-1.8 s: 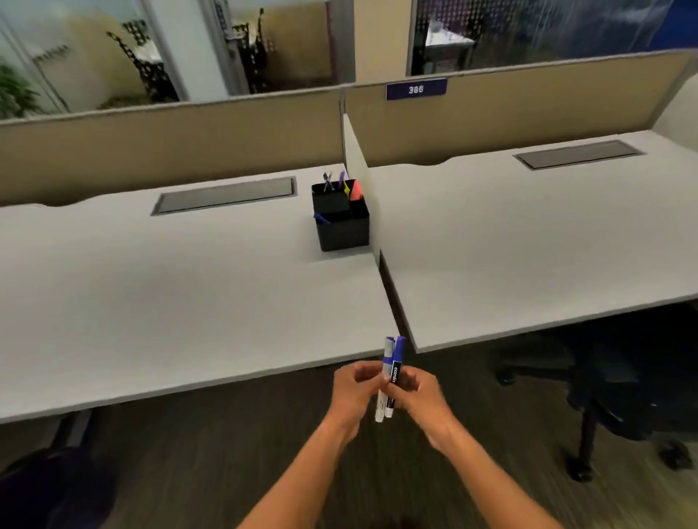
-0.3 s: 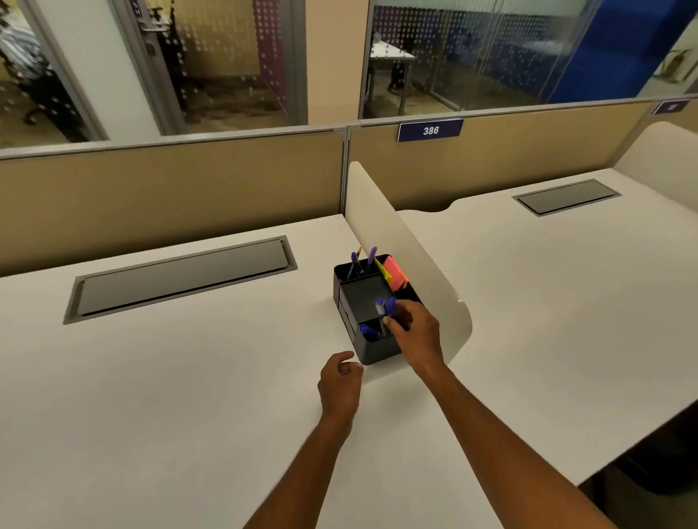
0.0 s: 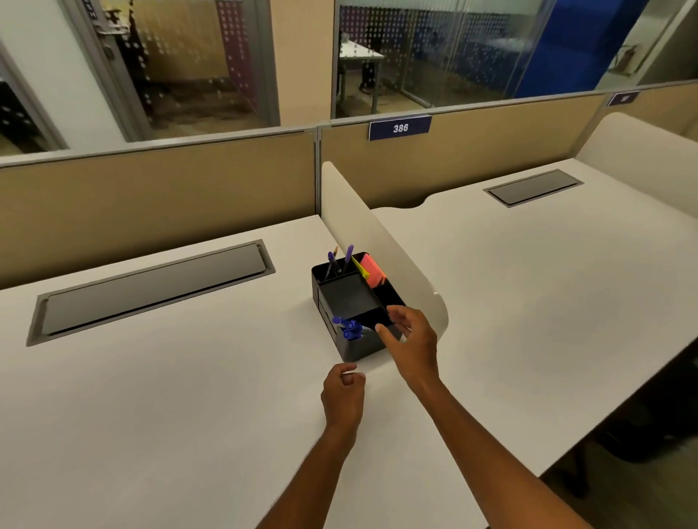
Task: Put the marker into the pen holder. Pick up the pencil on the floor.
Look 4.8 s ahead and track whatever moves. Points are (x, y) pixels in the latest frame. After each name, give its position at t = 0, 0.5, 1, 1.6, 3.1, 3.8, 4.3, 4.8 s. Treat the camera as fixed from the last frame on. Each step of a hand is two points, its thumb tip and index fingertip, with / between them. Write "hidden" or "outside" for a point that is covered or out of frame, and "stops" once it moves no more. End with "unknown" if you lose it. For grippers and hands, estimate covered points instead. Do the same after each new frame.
left hand: (359, 376)/(356, 365) (437, 404)/(440, 404) outside outside outside outside outside outside
right hand: (377, 326)/(388, 308) (458, 393)/(458, 389) outside outside outside outside outside outside

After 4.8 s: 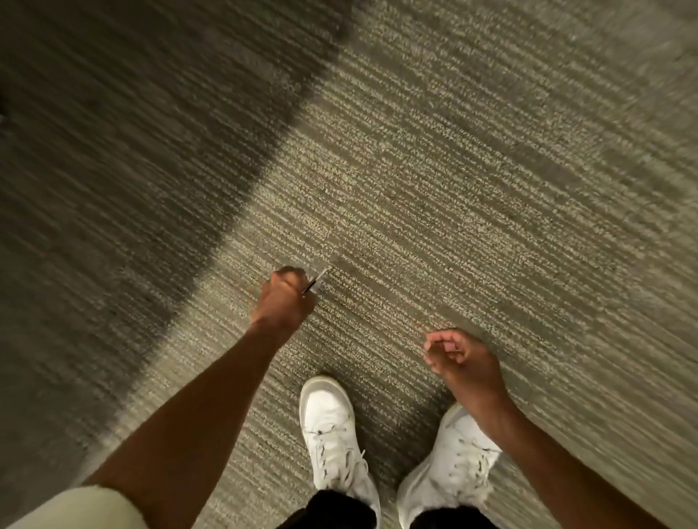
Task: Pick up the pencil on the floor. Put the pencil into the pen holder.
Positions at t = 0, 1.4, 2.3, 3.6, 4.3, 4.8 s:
silver striped pencil: (305, 290) outside (655, 309) hidden hidden hidden
left hand: (311, 293)/(307, 289) outside (670, 300)/(670, 297) unknown
right hand: (429, 348)/(424, 341) outside outside unknown

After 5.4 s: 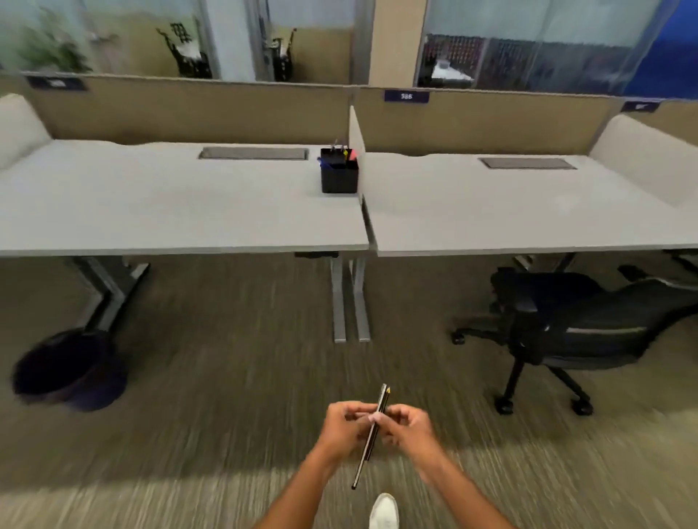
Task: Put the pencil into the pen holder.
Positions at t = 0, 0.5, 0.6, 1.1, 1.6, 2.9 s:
silver striped pencil: (370, 436) (293, 337) (288, 309) (292, 225) (284, 167) (334, 139)
dark pencil with yellow end: (377, 424) (297, 330) (291, 302) (295, 220) (288, 166) (336, 140)
left hand: (373, 425)/(378, 418) (298, 335)/(300, 318) (292, 309)/(294, 291) (296, 221)/(295, 213) (287, 161)/(288, 161) (256, 171)/(259, 170)
right hand: (374, 423)/(377, 420) (297, 323)/(296, 325) (291, 297)/(290, 299) (294, 213)/(294, 215) (288, 157)/(289, 160) (332, 135)/(336, 141)

